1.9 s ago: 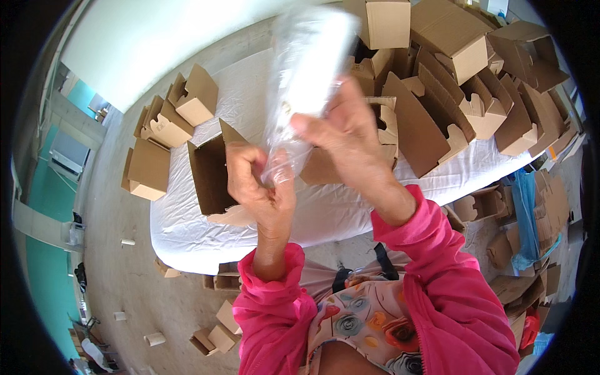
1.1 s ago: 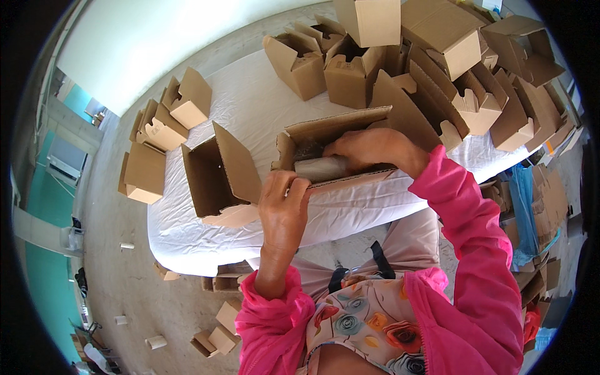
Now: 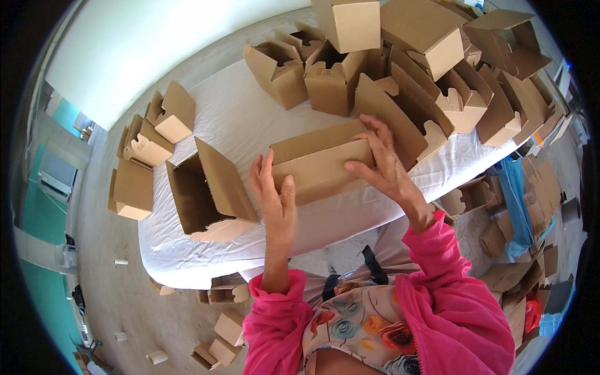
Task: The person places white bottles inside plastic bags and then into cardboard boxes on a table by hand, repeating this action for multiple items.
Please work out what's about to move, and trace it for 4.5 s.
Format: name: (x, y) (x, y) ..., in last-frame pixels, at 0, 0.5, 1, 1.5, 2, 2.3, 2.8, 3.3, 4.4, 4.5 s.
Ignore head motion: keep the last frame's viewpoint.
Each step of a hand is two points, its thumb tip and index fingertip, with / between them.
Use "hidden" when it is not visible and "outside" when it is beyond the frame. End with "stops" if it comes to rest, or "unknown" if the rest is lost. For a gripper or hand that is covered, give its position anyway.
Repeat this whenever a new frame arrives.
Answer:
brown cardboard box: (321, 163) (320, 173) (483, 55) (480, 46) (482, 51) stops
brown cardboard box: (210, 191) (210, 191) (210, 191) (210, 191) (213, 188) (255, 164) (253, 157) (254, 156) (270, 184) (270, 184)
brown cardboard box: (172, 112) (172, 112) (172, 112) (172, 112) (172, 112) (172, 112) (172, 112) (176, 112) (198, 180) (197, 180)
left hand: (288, 176)/(273, 155) (268, 183)/(268, 167) (237, 219)/(230, 195) (200, 210)/(187, 194) (232, 218)/(225, 214) (268, 218)/(267, 218) (195, 174)/(185, 158) (180, 117)/(172, 115) (201, 225)/(194, 221) (201, 227)/(194, 223)
right hand: (347, 167)/(355, 134) (352, 203)/(345, 158) (519, 101)/(542, 82) (490, 55)/(495, 49) (512, 75)/(518, 65) (359, 148)/(351, 114) (296, 175)/(291, 162) (298, 182)/(289, 172) (234, 211)/(206, 200) (230, 211)/(203, 201)

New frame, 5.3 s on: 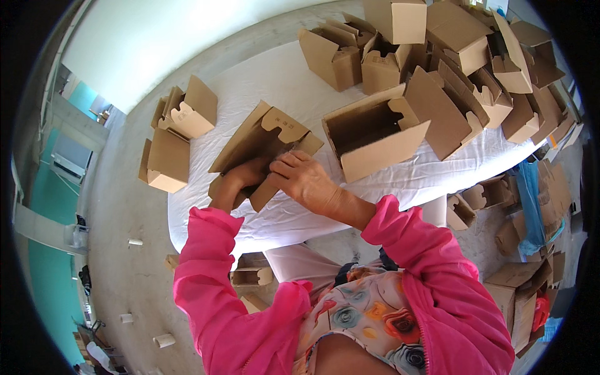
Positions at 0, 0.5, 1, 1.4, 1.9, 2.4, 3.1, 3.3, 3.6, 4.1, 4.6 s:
brown cardboard box: (375, 133) (375, 133) (375, 133) (368, 139) (345, 147) (348, 144) (345, 150) (346, 151) (354, 151) (274, 43) (276, 51)
brown cardboard box: (265, 155) (273, 142) (258, 140) (258, 140) (258, 140) (258, 140) (258, 140) (258, 140) (258, 140) (256, 142) (267, 126)
white bottle in clear plastic bag: (259, 141) (256, 132) (361, 87) (349, 116) hidden hidden hidden hidden hidden hidden hidden
left hand: (272, 168)/(276, 160) (242, 147)/(238, 128) (331, 151)/(311, 123) (342, 157)/(328, 150) (322, 176)/(306, 174) (322, 174)/(308, 161) (315, 164)/(306, 145) (312, 164)/(315, 148) (298, 163)/(295, 147) (239, 169)/(241, 160) (262, 166)/(260, 153)
right hand: (283, 189)/(277, 180) (276, 169)/(266, 154) (367, 95)/(365, 75) (366, 127)/(359, 108) (367, 131)/(362, 115) (385, 151)/(391, 129) (380, 140)/(380, 115) (379, 158)/(379, 128) (385, 173)/(390, 135) (295, 57)/(310, 27) (274, 61)/(279, 42)

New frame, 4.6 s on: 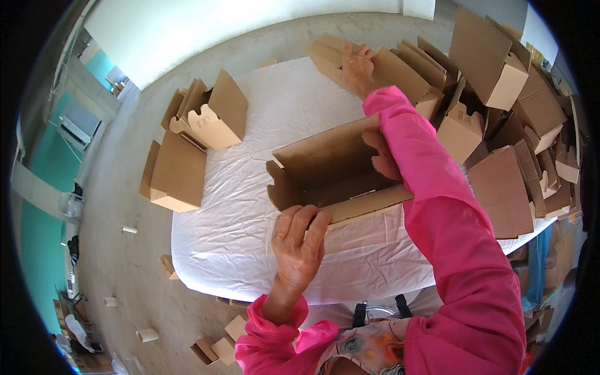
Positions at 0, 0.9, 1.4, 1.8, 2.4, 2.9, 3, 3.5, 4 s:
brown cardboard box: (336, 58) (351, 60) stops
brown cardboard box: (337, 176) (346, 222) (412, 203) stops
brown cardboard box: (217, 112) (222, 108) (230, 182) (212, 228) (198, 224) (207, 226) (206, 226) (215, 235) (213, 247)
white bottle in clear plastic bag: hidden hidden hidden hidden hidden hidden hidden (175, 232) (422, 207)
left hand: (318, 226)/(324, 215) (222, 109)/(214, 96) (220, 210)/(219, 208) (189, 240)/(196, 243) (213, 236)/(209, 227) (215, 225)/(212, 217) (211, 216)/(210, 209) (166, 225)/(178, 198) (397, 254)/(383, 195)
right hand: (332, 69)/(343, 49) (391, 261)/(387, 240) (448, 235)/(445, 226) (454, 241)/(462, 208) (451, 277)/(477, 263) (234, 295)/(206, 290) (231, 279)/(210, 273) (231, 273)/(220, 258) (410, 270)/(391, 199)

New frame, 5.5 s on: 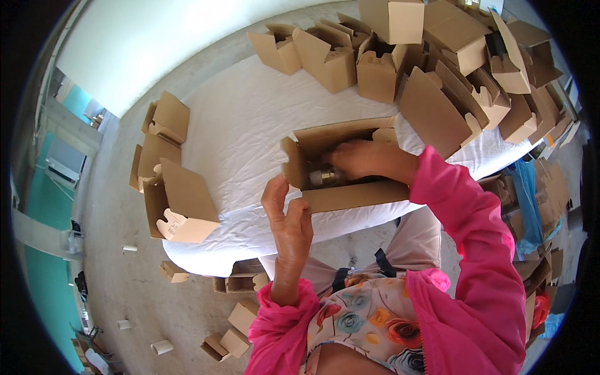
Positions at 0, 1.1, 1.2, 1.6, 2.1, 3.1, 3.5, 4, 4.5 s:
brown cardboard box: (345, 165) (350, 162) (348, 164) (310, 137) (290, 77) (284, 70) stops
brown cardboard box: (180, 202) (180, 202) (180, 202) (180, 202) (179, 201) (293, 157) (296, 161) (342, 123) (349, 124)
brown cardboard box: (153, 159) (153, 159) (153, 159) (153, 159) (153, 159) (153, 159) (159, 171) (186, 168) (205, 186)
left hand: (301, 204)/(305, 204) (313, 179)/(285, 159) (310, 180)/(288, 158) (190, 209)/(163, 199) (194, 210)/(181, 202) (185, 177)/(167, 162) (162, 173)/(141, 177) (183, 188)/(182, 178) (180, 187)/(196, 203)
right hand: (338, 176)/(327, 163) (382, 178)/(386, 141) (382, 191)/(383, 148) (343, 155)/(341, 111) (294, 82)/(302, 58) (315, 198)/(300, 179) (320, 199)/(300, 179) (363, 149)/(351, 142) (363, 143)/(361, 133)

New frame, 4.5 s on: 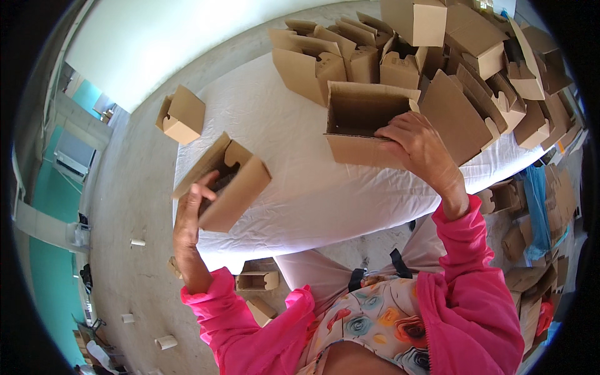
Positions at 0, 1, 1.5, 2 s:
brown cardboard box: (223, 183) (216, 194) (218, 183) (234, 178)
left hand: (196, 184)/(212, 201) (221, 207)/(217, 186) (219, 187)/(221, 182) (232, 174)/(235, 169)
right hand: (388, 144)/(386, 134) (231, 215)/(226, 212) (236, 270)/(228, 264) (249, 221)/(241, 206)

